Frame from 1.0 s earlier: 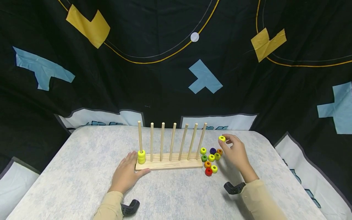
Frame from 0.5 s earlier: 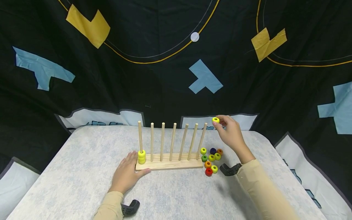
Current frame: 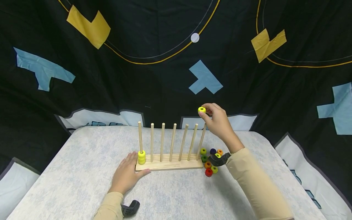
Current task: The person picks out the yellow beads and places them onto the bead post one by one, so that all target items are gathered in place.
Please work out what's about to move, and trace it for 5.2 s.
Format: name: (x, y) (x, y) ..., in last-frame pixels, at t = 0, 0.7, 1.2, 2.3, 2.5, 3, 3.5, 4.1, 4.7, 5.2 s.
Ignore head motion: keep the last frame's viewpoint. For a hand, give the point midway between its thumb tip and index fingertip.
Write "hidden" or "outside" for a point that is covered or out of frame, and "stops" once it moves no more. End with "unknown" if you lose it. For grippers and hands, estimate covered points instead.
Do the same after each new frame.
yellow bead: (202, 110) (170, 111) (148, 115) (140, 122) (140, 122) (140, 130) (142, 150) stops
right hand: (195, 111) (165, 112) (143, 117) (137, 122) (137, 122) (138, 123) (143, 123) (162, 154) (190, 165) (212, 164)

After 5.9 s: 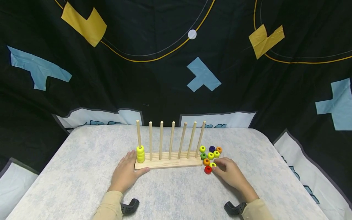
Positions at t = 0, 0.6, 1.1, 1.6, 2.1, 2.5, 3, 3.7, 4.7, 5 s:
yellow bead: (213, 166) (214, 165) (217, 159) (220, 140) (210, 116) (185, 103) (148, 113) (138, 120) (140, 145) (140, 145)
right hand: (208, 163) (207, 165) (211, 159) (213, 139) (203, 116) (179, 104) (144, 113) (134, 121) (138, 121) (141, 119)

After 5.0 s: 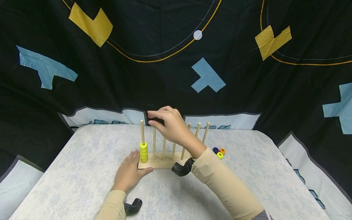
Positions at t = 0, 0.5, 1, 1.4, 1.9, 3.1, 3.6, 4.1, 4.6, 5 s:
yellow bead: (220, 155) (220, 155) (220, 155) (220, 155) (220, 155) (221, 138) (216, 121) (204, 104) (173, 108) (148, 114)
right hand: (145, 119) (163, 143) (195, 160) (217, 160) (216, 155) (214, 137) (208, 120) (196, 105) (166, 108) (143, 114)

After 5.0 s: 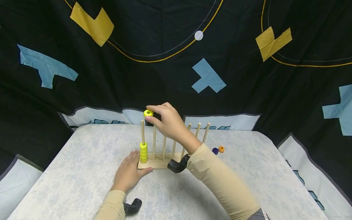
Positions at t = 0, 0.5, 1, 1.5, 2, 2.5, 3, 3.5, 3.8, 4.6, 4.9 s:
yellow bead: (149, 114) (142, 119) (143, 121) (142, 124) (143, 141) stops
right hand: (143, 114) (137, 119) (138, 121) (140, 123) (143, 120) (150, 142) (172, 162) (192, 164) (207, 160) (207, 155) (206, 155)

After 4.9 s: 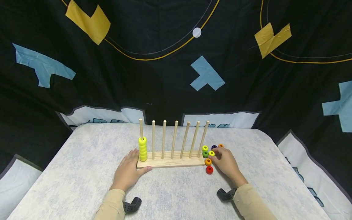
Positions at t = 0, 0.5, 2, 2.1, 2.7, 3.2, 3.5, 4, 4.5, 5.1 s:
yellow bead: (212, 153) (214, 149) (186, 107) (176, 108) (145, 116) (141, 118) (141, 119) (141, 121) (141, 130) (142, 136)
right hand: (206, 153) (207, 148) (178, 107) (169, 108) (139, 117) (135, 118) (135, 119) (137, 121) (140, 122) (145, 125)

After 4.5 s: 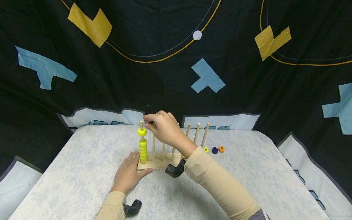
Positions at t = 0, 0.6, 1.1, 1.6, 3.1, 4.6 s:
right hand: (140, 123) (146, 126) (159, 159) (189, 163) (201, 147) (200, 142)

